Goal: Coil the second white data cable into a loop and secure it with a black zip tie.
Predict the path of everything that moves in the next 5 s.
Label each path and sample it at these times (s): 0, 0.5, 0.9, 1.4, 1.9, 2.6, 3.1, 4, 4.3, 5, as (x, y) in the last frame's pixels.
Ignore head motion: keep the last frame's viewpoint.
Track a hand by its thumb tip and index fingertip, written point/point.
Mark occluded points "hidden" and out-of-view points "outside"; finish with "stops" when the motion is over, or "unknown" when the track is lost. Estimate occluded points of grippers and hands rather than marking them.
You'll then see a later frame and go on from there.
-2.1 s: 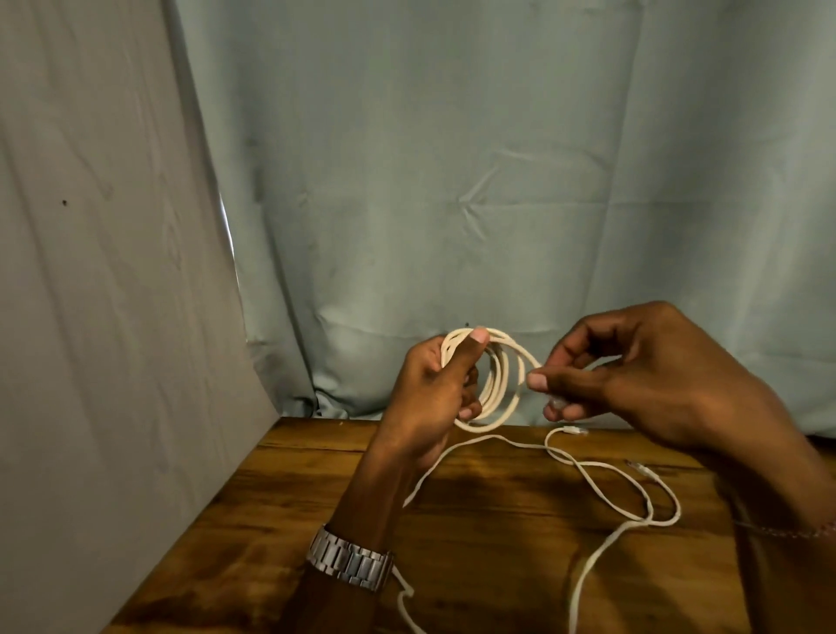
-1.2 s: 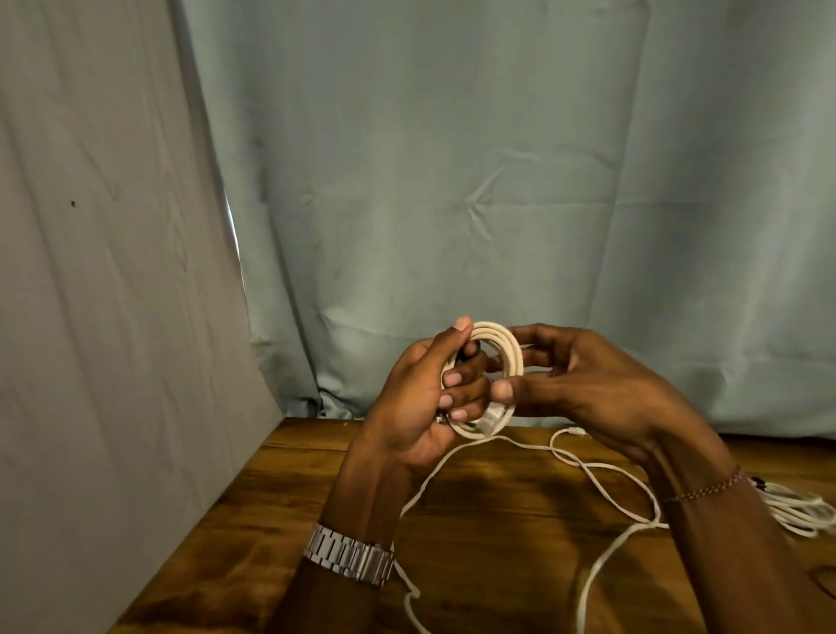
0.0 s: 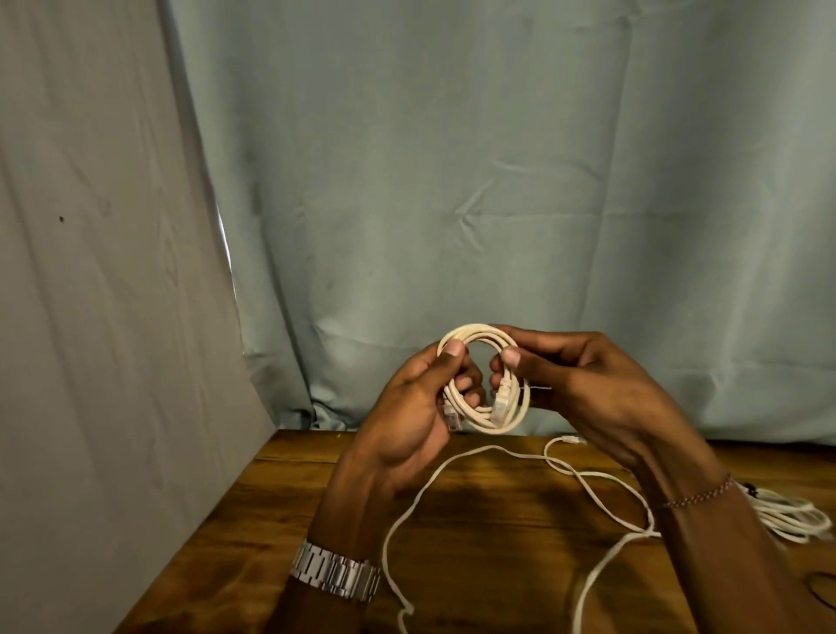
white data cable: (483, 378) (483, 385) (476, 389) (537, 405) (698, 442) (808, 527) (759, 520) (568, 418) (494, 385) (442, 367)
black zip tie: (820, 588) (820, 588) (820, 588) (820, 588) (820, 588) (832, 603) (788, 587) (591, 426) (510, 369) (472, 386)
left hand: (461, 343)/(475, 362) (463, 358)/(476, 361) (449, 335)/(458, 364) (496, 350)/(514, 386) (647, 394)/(680, 431) (753, 467)/(792, 509) (708, 461)/(746, 502) (528, 385)/(555, 412) (463, 347)/(505, 365) (416, 337)/(428, 364)
right hand: (506, 356)/(484, 332) (502, 360)/(482, 345) (494, 359)/(471, 359) (570, 367)/(548, 337) (761, 418)/(724, 394) outside (822, 607)/(810, 601) (621, 374)/(618, 356) (518, 349)/(496, 330) (463, 362)/(460, 353)

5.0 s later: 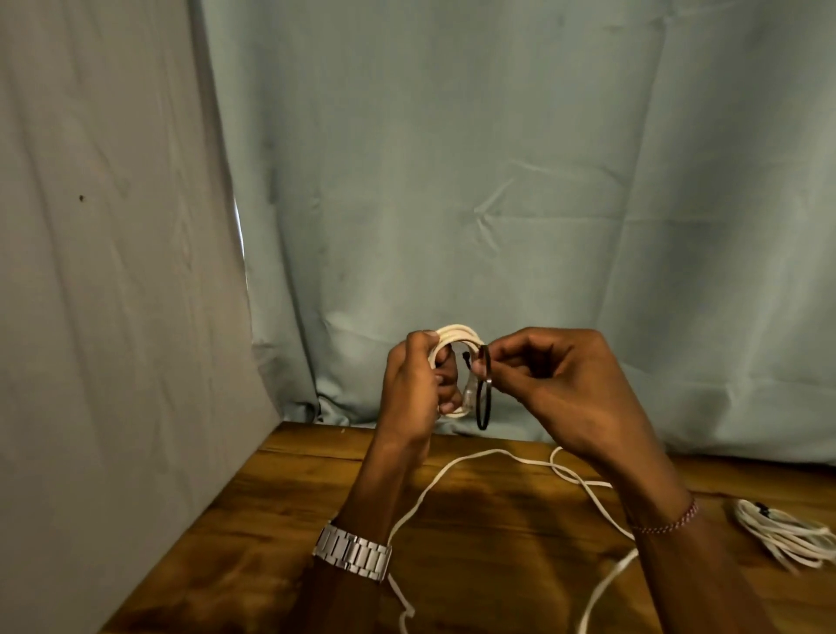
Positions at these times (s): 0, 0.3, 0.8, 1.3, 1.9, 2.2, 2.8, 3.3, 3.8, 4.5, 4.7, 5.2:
white data cable: (456, 369) (465, 368) (467, 369) (469, 371) (465, 386) (458, 389) (459, 376) (461, 367) (468, 368) stops
black zip tie: (483, 390) (481, 391) (477, 391) (486, 390) (486, 342) (484, 341) (492, 373) (499, 379) (496, 371) (498, 375) stops
left hand: (430, 337)/(442, 365) (439, 335)/(460, 361) (438, 331)/(465, 354) (456, 322)/(475, 344) (451, 340)/(466, 354) (444, 346)/(459, 362) (443, 334)/(457, 350) (440, 315)/(456, 333) (444, 315)/(467, 336) (454, 314)/(472, 337) stops
right hand: (479, 364)/(476, 355) (477, 360)/(475, 348) (487, 348)/(480, 339) (478, 347)/(476, 335) (486, 337)/(484, 321) (489, 329)/(493, 314) (503, 327)/(495, 294) (495, 329)/(494, 303) (494, 349)/(483, 327) (498, 351)/(487, 327) stops

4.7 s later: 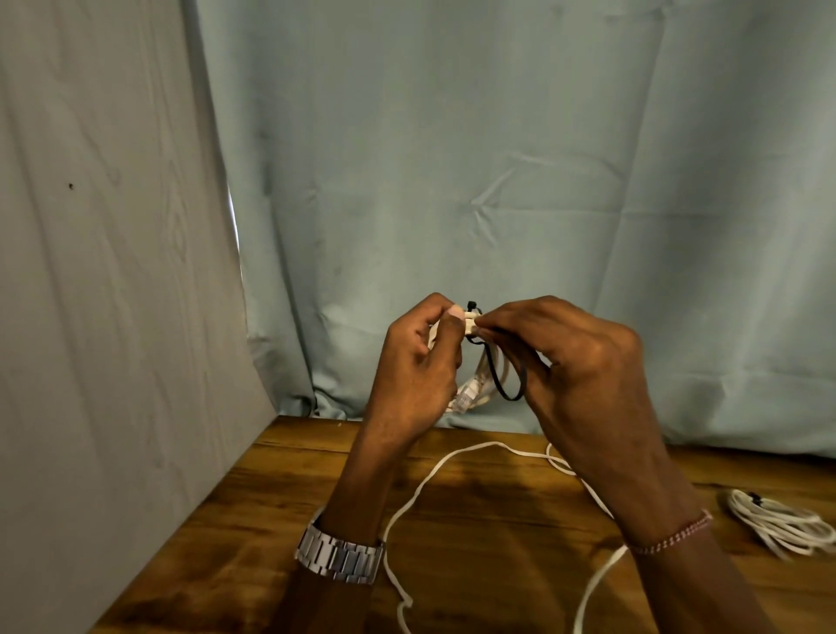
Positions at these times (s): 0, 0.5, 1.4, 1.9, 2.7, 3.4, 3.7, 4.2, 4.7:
white data cable: (470, 362) (472, 362) (475, 366) (478, 368) (493, 392) (499, 397) (498, 396) stops
black zip tie: (500, 365) (500, 367) (495, 367) (503, 364) (494, 352) (504, 331) (502, 327) (504, 326) (499, 322)
left hand: (455, 307)/(472, 329) (454, 308)/(472, 328) (452, 310)/(471, 332) (464, 309)/(478, 337) (477, 328)/(487, 362) (485, 335)/(495, 367) (481, 331)/(489, 365) (483, 329)/(489, 360) (478, 327)/(490, 353)
right hand: (497, 341)/(486, 316) (500, 342)/(489, 317) (497, 346)/(483, 324) (498, 346)/(486, 323) (523, 342)/(518, 303) (525, 338)/(527, 314) (512, 334)/(518, 299) (524, 330)/(529, 309) (522, 322)/(524, 315)

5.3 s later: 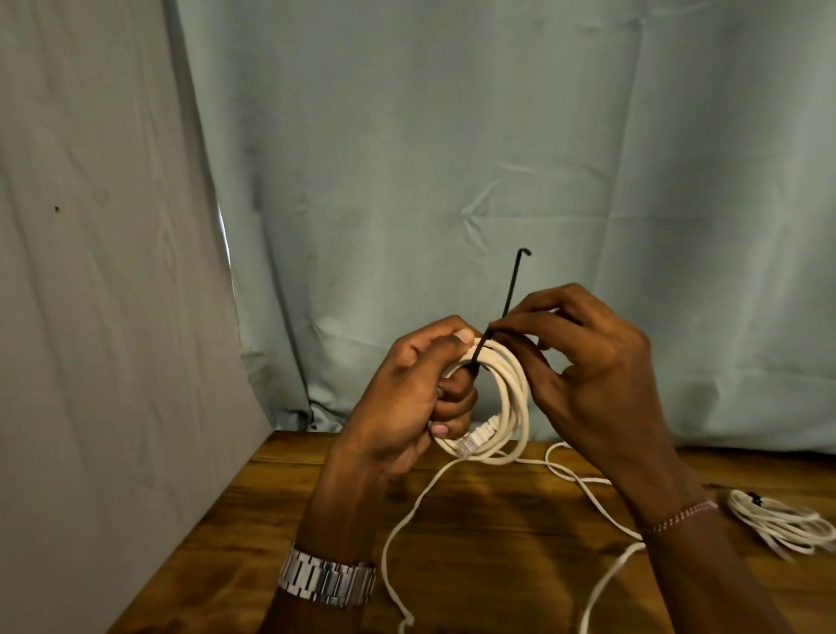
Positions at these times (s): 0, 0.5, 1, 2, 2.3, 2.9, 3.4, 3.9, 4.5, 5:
white data cable: (486, 400) (496, 407) (487, 405) (492, 412) (493, 412) (495, 410) (496, 402) (479, 387) (473, 382) (483, 387)
black zip tie: (489, 333) (501, 342) (500, 308) (514, 363) (507, 364) (510, 364) (521, 351) (492, 373) stops
left hand: (468, 336)/(475, 367) (475, 347)/(498, 374) (498, 365)/(481, 369) (488, 344)/(490, 382) (490, 347)/(503, 370) (485, 336)/(500, 368) (484, 329)/(492, 370) (454, 318)/(477, 348) (474, 328)/(480, 349) (484, 337)/(485, 362)
right hand: (500, 335)/(503, 320) (509, 332)/(511, 326) (524, 313)/(530, 314) (517, 330)/(519, 337) (512, 334)/(517, 345) (497, 339)/(502, 347) (513, 333)/(510, 339) (484, 377)/(479, 373) (486, 382)/(474, 363) (494, 377)/(509, 329)

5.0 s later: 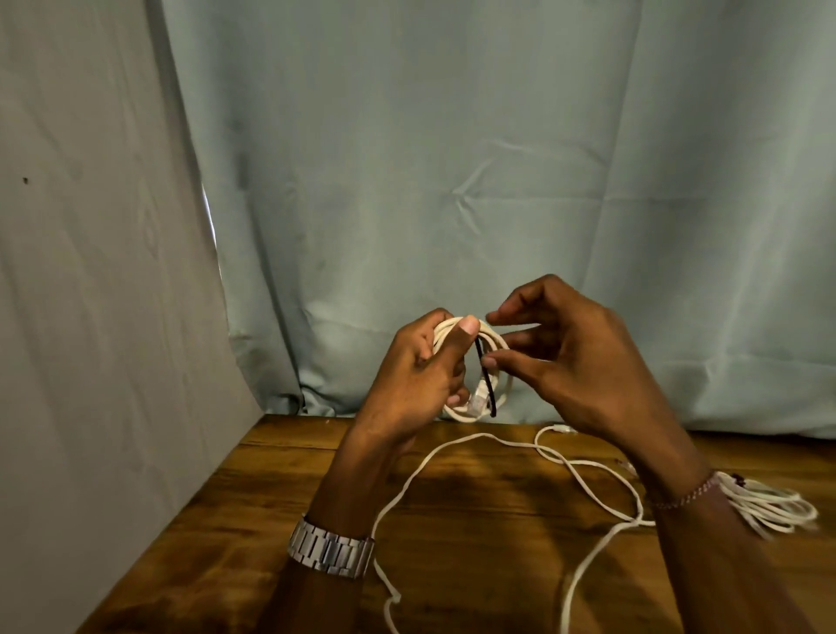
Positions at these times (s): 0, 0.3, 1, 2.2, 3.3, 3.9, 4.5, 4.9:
white data cable: (472, 369) (478, 373) (490, 375) (492, 381) (448, 355) (467, 367) (490, 380) (488, 377)
black zip tie: (482, 361) (490, 374) (487, 386) (511, 316) (460, 317) (465, 335) (495, 349) (504, 345)
left hand: (474, 318)/(474, 343) (483, 323)/(486, 349) (488, 329)/(502, 350) (496, 341)/(495, 367) (442, 308)/(472, 316) (465, 333)/(477, 346) (482, 353)/(483, 344) (484, 339)/(487, 346)
right hand: (483, 359)/(499, 310) (480, 349)/(498, 317) (488, 336)/(470, 320) (520, 300)/(517, 296) (455, 336)/(440, 338) (481, 342)/(479, 290) (493, 357)/(493, 330) (487, 351)/(513, 333)

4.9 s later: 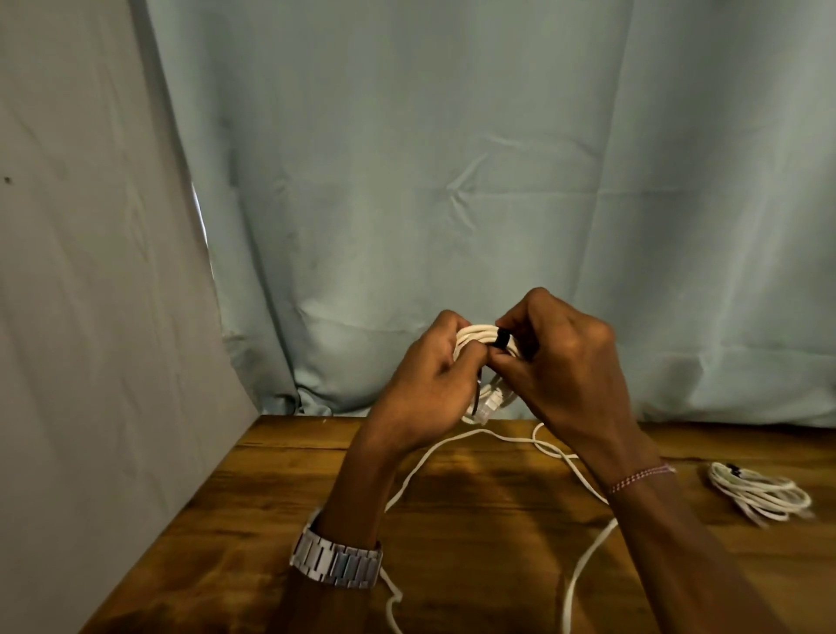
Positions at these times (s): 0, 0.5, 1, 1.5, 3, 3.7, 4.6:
white data cable: (486, 373) (479, 369) (478, 361) (470, 359) (476, 358) stops
black zip tie: (502, 340) (496, 330) (487, 307) (483, 316) (488, 319) (486, 324) (486, 313)
left hand: (481, 334)/(485, 342) (491, 330)/(503, 323) (480, 317)/(494, 305) (474, 320)/(485, 317) (475, 318)/(477, 320) (478, 324)/(476, 322) (472, 314)/(475, 316)
right hand: (484, 346)/(511, 328) (486, 330)/(506, 323) (475, 338)/(519, 264) (494, 278)/(487, 308) (484, 321)/(491, 349) (477, 327)/(518, 302) (507, 305)/(504, 267)

